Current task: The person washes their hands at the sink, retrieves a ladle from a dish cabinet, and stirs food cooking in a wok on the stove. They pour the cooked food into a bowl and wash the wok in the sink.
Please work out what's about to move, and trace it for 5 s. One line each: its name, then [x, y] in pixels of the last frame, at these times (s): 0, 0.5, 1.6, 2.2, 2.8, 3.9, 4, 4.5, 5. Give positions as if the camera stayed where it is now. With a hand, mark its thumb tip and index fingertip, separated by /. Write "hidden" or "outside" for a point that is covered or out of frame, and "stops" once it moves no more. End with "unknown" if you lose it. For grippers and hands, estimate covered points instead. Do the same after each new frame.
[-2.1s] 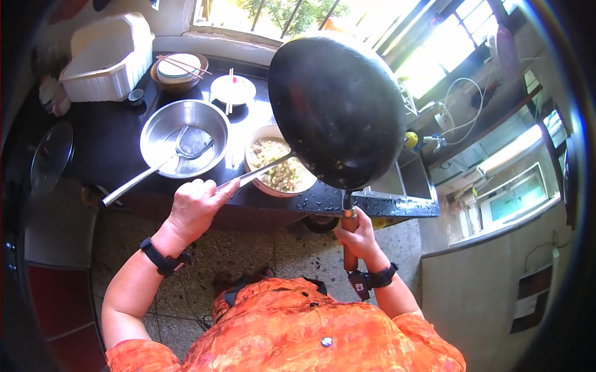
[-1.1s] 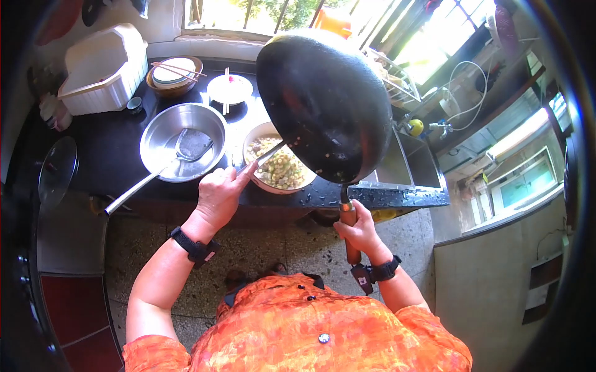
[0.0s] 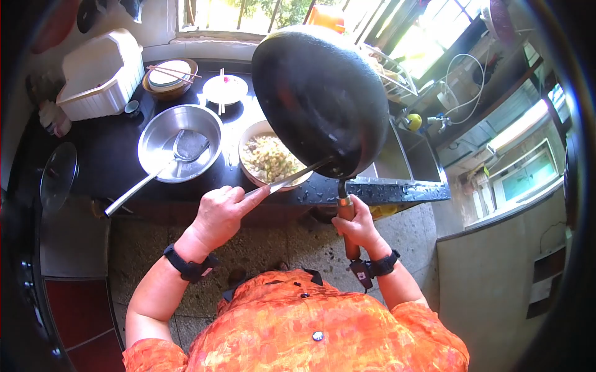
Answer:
black wok with wooden handle: [320, 103] [319, 105] [420, 155] [407, 146] [364, 151] [361, 152] stops
long-handled metal ladle: [292, 177] [270, 170] [248, 164] [258, 159] [258, 155] [304, 188] [298, 187] [271, 180] [271, 180]
left hand: [236, 200]/[264, 185] [224, 196]/[248, 178] [235, 184]/[242, 171] [268, 177]/[267, 170] [279, 170]/[274, 154] [332, 216]/[332, 194] [320, 213]/[322, 189] [291, 212]/[286, 188] [415, 155]/[414, 147]
right hand: [333, 218]/[341, 206] [333, 217]/[339, 202] [391, 228]/[393, 224] [417, 182]/[415, 183] [390, 167]/[390, 170] [412, 183]/[410, 173] [413, 182]/[413, 172] [435, 148]/[433, 138] [411, 133]/[409, 122]

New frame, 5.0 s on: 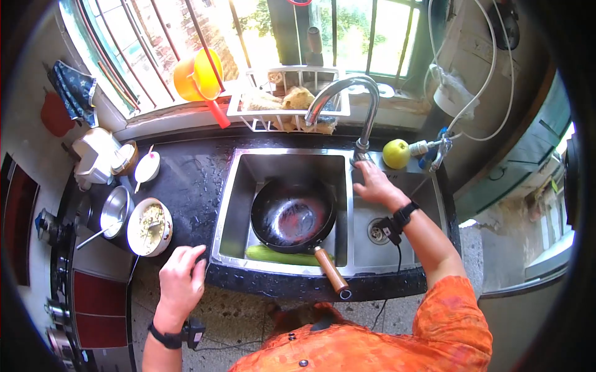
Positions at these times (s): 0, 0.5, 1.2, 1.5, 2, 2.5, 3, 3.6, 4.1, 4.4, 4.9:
long tan loofah scrubber: [262, 100] [264, 100] [244, 86] [199, 134] [221, 262] [211, 250] [288, 184] [321, 228] [295, 188] [313, 240] [307, 217]
left hand: [199, 261]/[200, 248] [254, 105]/[256, 94] [234, 88]/[232, 74] [192, 142]/[190, 127] [209, 263]/[200, 253] [205, 250]/[195, 236] [293, 191]/[296, 190] [317, 224]/[320, 225] [305, 188]/[303, 181] [303, 235]/[314, 233] [293, 221]/[303, 212]
right hand: [357, 184]/[358, 162] [346, 253]/[343, 229] [331, 264]/[333, 259] [342, 255]/[341, 246] [360, 155]/[360, 158] [355, 149]/[358, 149] [322, 277]/[331, 266] [327, 274]/[331, 262] [328, 273]/[329, 252] stops

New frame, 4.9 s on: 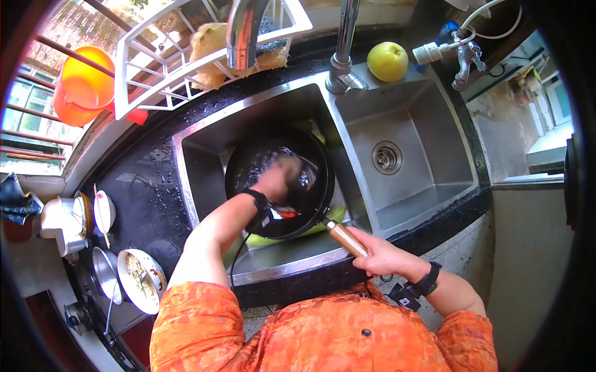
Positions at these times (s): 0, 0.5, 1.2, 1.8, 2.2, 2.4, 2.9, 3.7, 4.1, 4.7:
long tan loofah scrubber: [294, 169] [242, 164] [249, 182] [257, 174] [242, 155] [247, 144] [251, 174] [238, 198] [268, 210] [274, 144]
left hand: [282, 188]/[288, 170] [252, 173]/[253, 171] [235, 174]/[246, 165] [253, 180]/[248, 159] [244, 162]/[234, 138] [243, 146]/[239, 137] [255, 192]/[258, 182] [232, 209]/[237, 197] [262, 207]/[263, 204] [270, 139]/[265, 133]
right hand: [358, 260]/[347, 226] [355, 262]/[349, 227] [339, 113]/[339, 89] [382, 243]/[375, 221] [368, 253]/[365, 236] [358, 256]/[355, 243] [357, 260]/[347, 246] [358, 258]/[347, 245] [382, 157]/[376, 166] [357, 266]/[354, 236]

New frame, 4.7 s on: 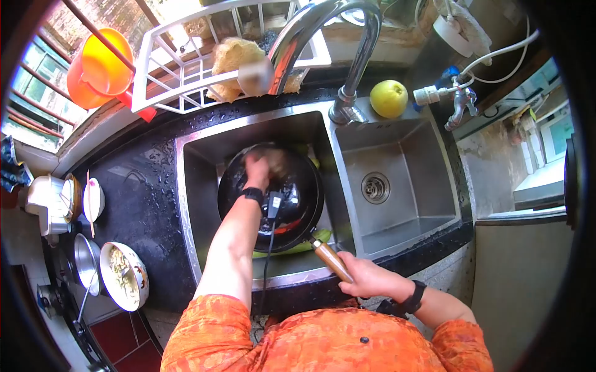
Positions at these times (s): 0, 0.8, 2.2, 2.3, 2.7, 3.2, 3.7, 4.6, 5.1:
black wok with wooden handle: [270, 198] [268, 200] [263, 204] [260, 206] [266, 205] stops
long tan loofah scrubber: [271, 162] [286, 200] [214, 233] [217, 229] [226, 212] [227, 213] [255, 192] [250, 212] [246, 200]
left hand: [268, 157]/[263, 151] [280, 204]/[285, 197] [207, 235]/[202, 230] [210, 230]/[205, 226] [218, 215]/[216, 210] [218, 215]/[216, 211] [246, 197]/[241, 185] [248, 205]/[249, 193] [241, 203]/[241, 199]
right hand: [340, 283]/[339, 256] [315, 267]/[309, 266] [320, 298]/[316, 283] [316, 288]/[310, 276] [352, 217]/[351, 188] [361, 221]/[348, 188] [367, 266]/[365, 244] [361, 142]/[364, 146] [353, 120]/[355, 125]

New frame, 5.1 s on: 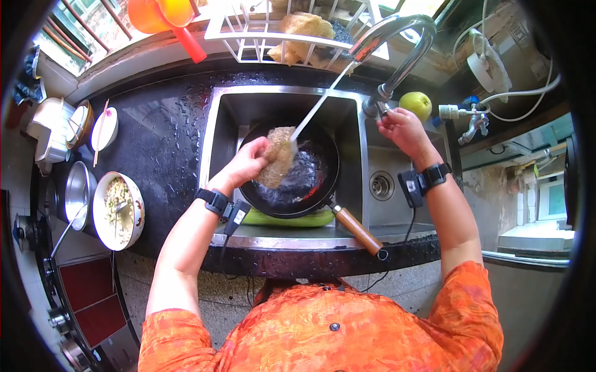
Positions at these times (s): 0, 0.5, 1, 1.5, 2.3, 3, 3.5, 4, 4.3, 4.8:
long tan loofah scrubber: [277, 157] [309, 155] [312, 192] [272, 144] [246, 179] [242, 193] [235, 190] [236, 161] [272, 176] outside
left hand: [270, 158]/[272, 154] [296, 151]/[302, 151] [300, 195]/[308, 185] [280, 136]/[276, 131] [234, 187]/[243, 170] [221, 208]/[224, 190] [221, 206]/[220, 189] [222, 181]/[221, 159] [259, 171]/[263, 165] outside
right hand: [389, 112]/[389, 116] [348, 236]/[355, 224] [344, 238]/[349, 225] [344, 237]/[348, 226] [330, 242]/[326, 234] [367, 265]/[373, 246] [335, 269]/[337, 251] [339, 248]/[334, 238] [384, 207]/[384, 189] [391, 116]/[398, 91]

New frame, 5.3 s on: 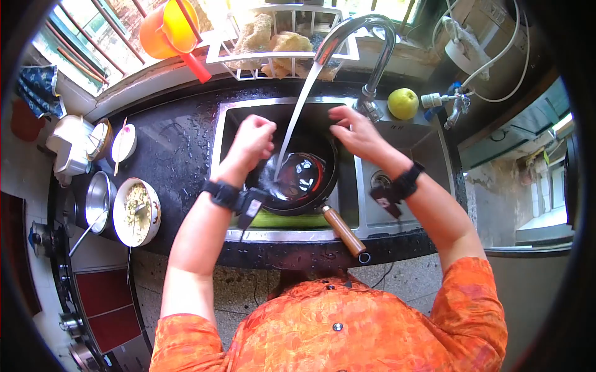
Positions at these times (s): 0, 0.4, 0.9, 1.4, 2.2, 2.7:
black wok with wooden handle: [292, 171] [292, 171] [292, 171] [287, 175] [295, 168] [282, 180]
left hand: [274, 122]/[271, 122] [294, 101]/[297, 104] [293, 183]/[297, 171] [230, 205]/[233, 197] [202, 198]/[204, 191] [215, 205]/[217, 199]
right hand: [335, 125]/[333, 115] [289, 95]/[292, 97] [334, 219]/[342, 203] [337, 234]/[339, 226] [362, 235]/[363, 218] [335, 234]/[336, 224]

